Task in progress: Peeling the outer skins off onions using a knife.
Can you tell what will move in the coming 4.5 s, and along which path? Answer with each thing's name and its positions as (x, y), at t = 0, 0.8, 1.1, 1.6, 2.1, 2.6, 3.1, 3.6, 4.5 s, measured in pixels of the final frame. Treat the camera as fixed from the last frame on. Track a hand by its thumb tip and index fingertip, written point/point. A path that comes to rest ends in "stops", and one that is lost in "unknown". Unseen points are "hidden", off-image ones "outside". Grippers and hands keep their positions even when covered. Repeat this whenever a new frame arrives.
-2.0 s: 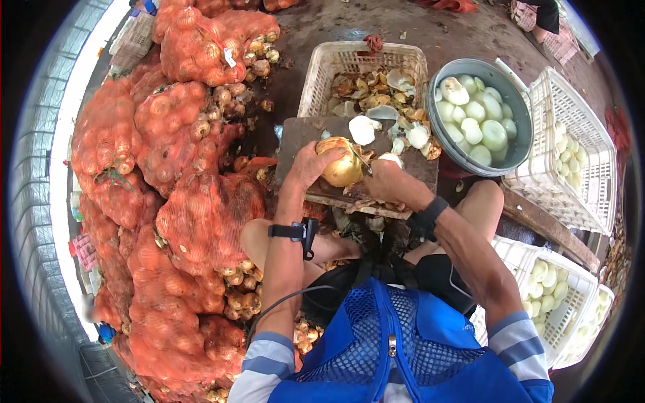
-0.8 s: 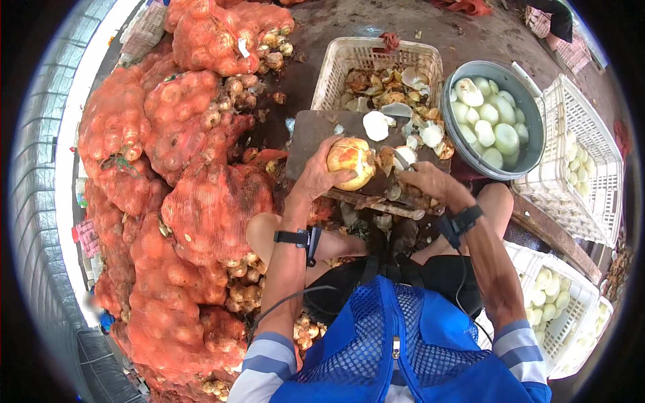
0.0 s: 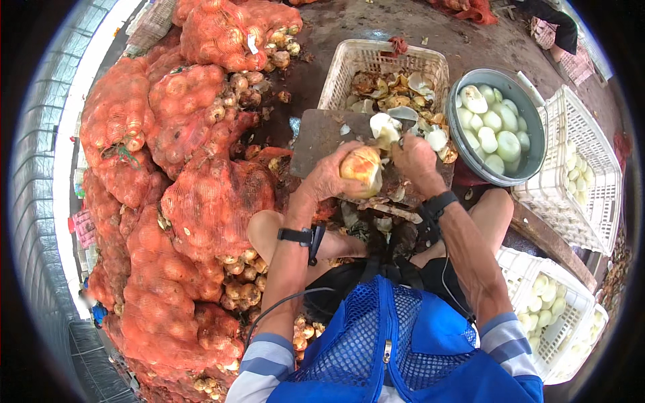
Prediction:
large onion: (361, 172) (372, 173) (371, 191) (363, 196) (368, 196) (364, 191) (348, 191) (347, 184) (347, 194)
small knife: (401, 139) (400, 166) (396, 193) (392, 197) (393, 200) (383, 204) (384, 200) (377, 194) (374, 180)
left hand: (365, 183)/(360, 143) (384, 201)/(360, 145) (380, 216)/(352, 161) (365, 217)/(345, 180) (367, 215)/(348, 183) (368, 209)/(345, 178) (352, 212)/(331, 181) (345, 200)/(333, 177) (346, 217)/(329, 184)
right hand: (392, 144)/(405, 146) (391, 184)/(393, 175) (388, 205)/(393, 181) (388, 214)/(394, 203) (389, 216)/(400, 215) (393, 205)/(402, 208) (380, 214)/(385, 209) (374, 203)/(386, 197) (383, 193)/(392, 193)

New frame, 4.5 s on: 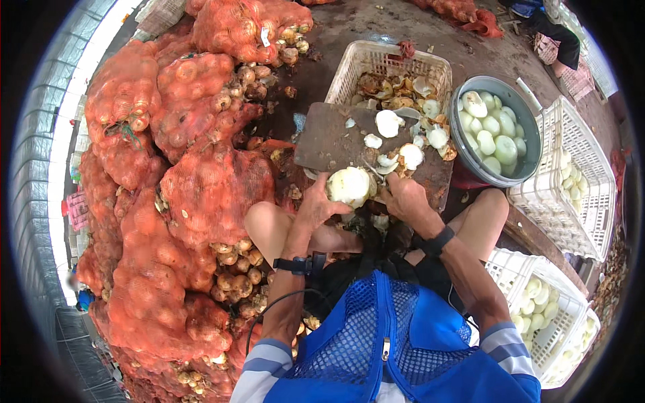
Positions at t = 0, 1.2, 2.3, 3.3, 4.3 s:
large onion: (350, 187) (349, 180) (349, 183) (350, 189) (363, 168)
small knife: (377, 175) (373, 183) (380, 180) (378, 178) (388, 159)
left hand: (348, 209)/(332, 176) (350, 186)/(343, 171) (351, 201)/(337, 177) (349, 207)/(336, 176) (372, 188)/(344, 149)
right hand: (385, 189)/(393, 188) (376, 195)/(384, 188) (392, 184)/(394, 184) (389, 187)/(393, 185) (385, 177)/(384, 158)

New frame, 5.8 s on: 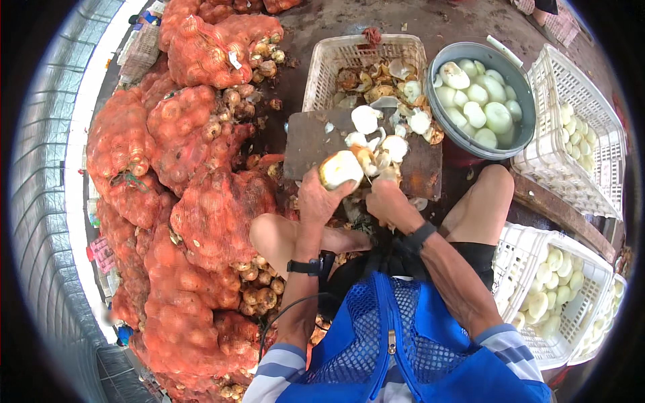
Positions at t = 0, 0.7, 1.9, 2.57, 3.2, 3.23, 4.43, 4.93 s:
small knife: (369, 181) (363, 186) (366, 190) (356, 190) (370, 186) stops
left hand: (351, 184)/(326, 171) (327, 187)/(322, 173) (336, 184)/(322, 168) (343, 180)/(323, 171) (340, 196)/(320, 164) (339, 194)/(318, 164) (340, 180)/(314, 156) (354, 188)/(316, 154)
right hand: (371, 198)/(374, 195) (360, 200)/(373, 195) (363, 204)/(372, 207) (352, 201)/(363, 197) (365, 199)/(374, 182) (365, 199)/(374, 182) (369, 200)/(378, 195) (364, 198)/(372, 190)

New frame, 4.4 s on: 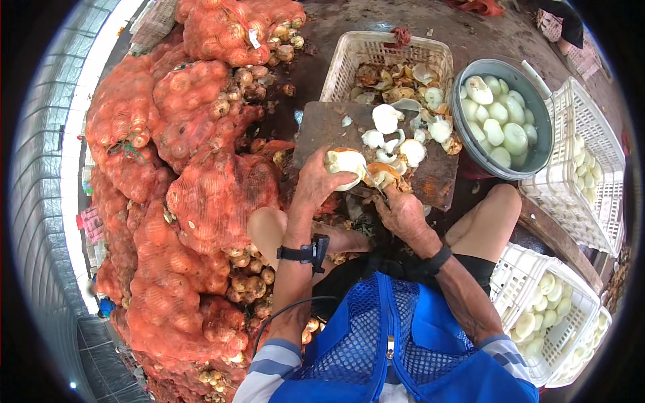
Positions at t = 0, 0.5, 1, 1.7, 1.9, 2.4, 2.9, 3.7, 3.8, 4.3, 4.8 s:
large onion: (346, 168) (351, 169) (356, 169) (358, 167) (357, 168) (348, 169) (349, 170) (338, 177) (338, 177) (330, 178) (343, 182)
small knife: (376, 185) (377, 189) (378, 187) (376, 185) (376, 184) (386, 190) (373, 185) (363, 187) (362, 187) (370, 187) (380, 170)
left hand: (351, 176)/(325, 148) (365, 187)/(329, 145) (361, 192)/(339, 150) (362, 190)/(340, 155) (363, 190)/(340, 154) (361, 189)/(333, 152) (361, 189)/(334, 154) (347, 198)/(327, 158) (350, 199)/(328, 157) (334, 196)/(325, 162) (336, 194)/(338, 164)
right hand: (377, 201)/(387, 196) (373, 197)/(382, 191) (377, 196)/(382, 187) (376, 194)/(382, 187) (377, 189)/(382, 185) (390, 201)/(392, 198) (372, 193)/(378, 188) (358, 202)/(366, 195) (360, 200)/(366, 194) (369, 207)/(378, 210) (378, 191)/(388, 184)

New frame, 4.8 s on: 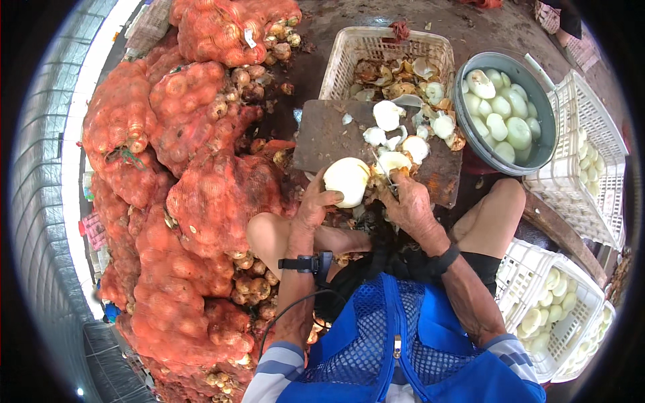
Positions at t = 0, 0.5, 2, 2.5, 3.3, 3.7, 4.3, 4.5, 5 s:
large onion: (346, 182) (355, 193) (360, 187) (369, 185) (356, 189) (334, 171) (338, 170) (343, 162) (345, 151)
small knife: (383, 169) (391, 156) (394, 189) (399, 196) (394, 172) (397, 166) (400, 140) (395, 156) (416, 115)
large cup-shaped onion layer: hidden hidden hidden hidden (378, 178) (377, 165) (372, 135) stops
left hand: (339, 195)/(340, 164) (344, 205)/(353, 172) (365, 196)/(349, 166) (379, 200)/(356, 159) (355, 197)/(350, 163) (315, 177)/(331, 152) (310, 173)/(332, 152) (328, 159)/(337, 146) (355, 151)/(328, 136)
right hand: (382, 190)/(391, 183) (382, 175)/(388, 171) (392, 197)/(401, 192) (393, 206)/(403, 202) (388, 191)/(394, 198) (389, 181)/(396, 188) (385, 156)/(387, 169) (388, 171)/(388, 172) (397, 130)/(417, 132)

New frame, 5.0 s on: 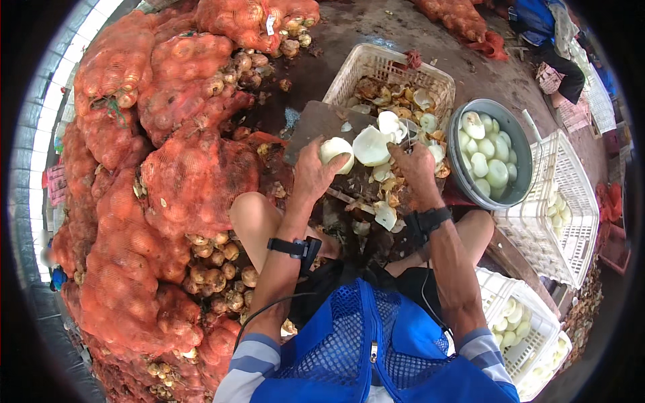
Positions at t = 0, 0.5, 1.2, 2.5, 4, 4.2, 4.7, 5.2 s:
large onion: (337, 156) (330, 164) (317, 179) (351, 211) (349, 206) (353, 209) (345, 205) (344, 207)
small knife: (408, 138) (361, 165) (350, 182) (360, 204) (364, 207) (366, 200) (394, 197) (360, 213)
left hand: (348, 158)/(321, 138) (336, 169)/(314, 149) (316, 195)/(308, 159) (355, 229)/(334, 186) (330, 206)/(337, 185) (341, 215)/(342, 188) (304, 210)/(349, 183) (325, 217)/(329, 185)
right hand: (389, 147)/(404, 153) (354, 174)/(357, 172) (340, 206)/(342, 184) (371, 221)/(380, 210) (370, 227)/(379, 219) (371, 219)/(380, 215) (388, 205)/(399, 199) (368, 230)/(374, 216)

